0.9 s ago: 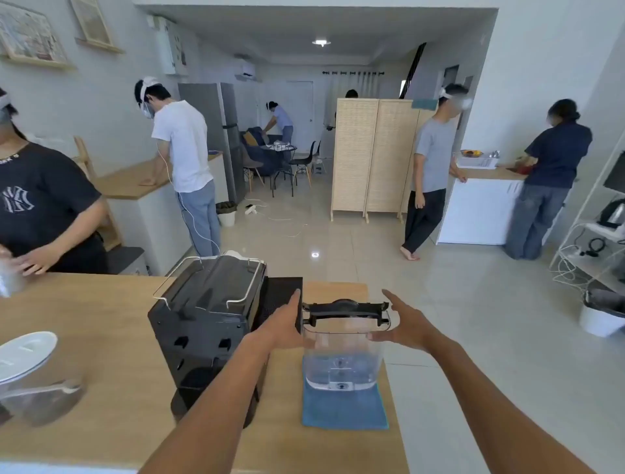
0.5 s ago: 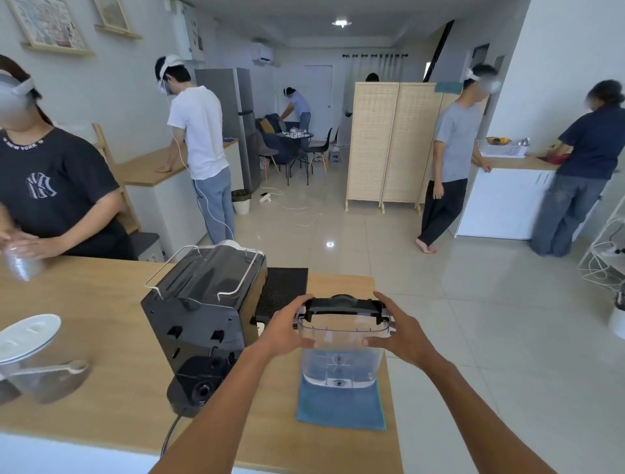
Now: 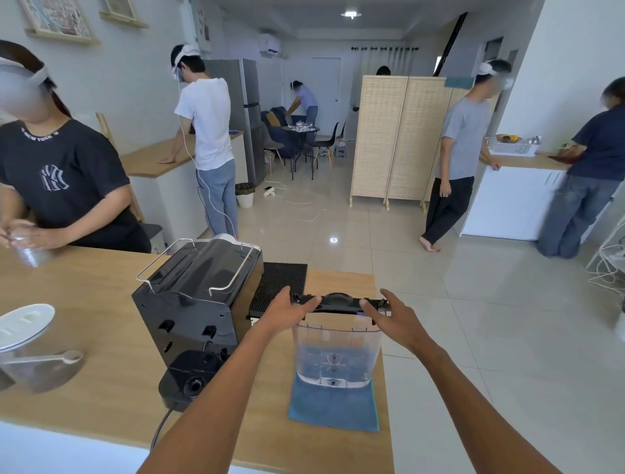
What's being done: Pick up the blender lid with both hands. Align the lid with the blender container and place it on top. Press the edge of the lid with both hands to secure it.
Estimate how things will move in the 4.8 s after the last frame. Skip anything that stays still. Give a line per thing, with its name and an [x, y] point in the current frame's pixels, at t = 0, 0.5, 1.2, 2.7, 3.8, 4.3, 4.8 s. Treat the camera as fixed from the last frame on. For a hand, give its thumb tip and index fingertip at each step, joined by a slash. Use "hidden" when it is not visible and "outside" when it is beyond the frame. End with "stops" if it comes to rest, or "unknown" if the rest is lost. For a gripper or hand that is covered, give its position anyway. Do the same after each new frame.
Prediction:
clear water tank with black lid: [336, 342] [337, 339] [338, 342] [325, 345] [147, 342] [144, 339] [151, 350]
left hand: [326, 294]/[292, 292] [315, 304]/[302, 285] [308, 284]/[311, 284] [308, 337]/[293, 289] [129, 330]/[123, 284] [132, 324]/[125, 278] [136, 339]/[133, 294]
right hand: [362, 300]/[380, 289] [360, 309]/[368, 282] [369, 289]/[365, 275] [348, 343]/[368, 287] [171, 335]/[215, 285] [168, 332]/[215, 285] [173, 344]/[216, 302]

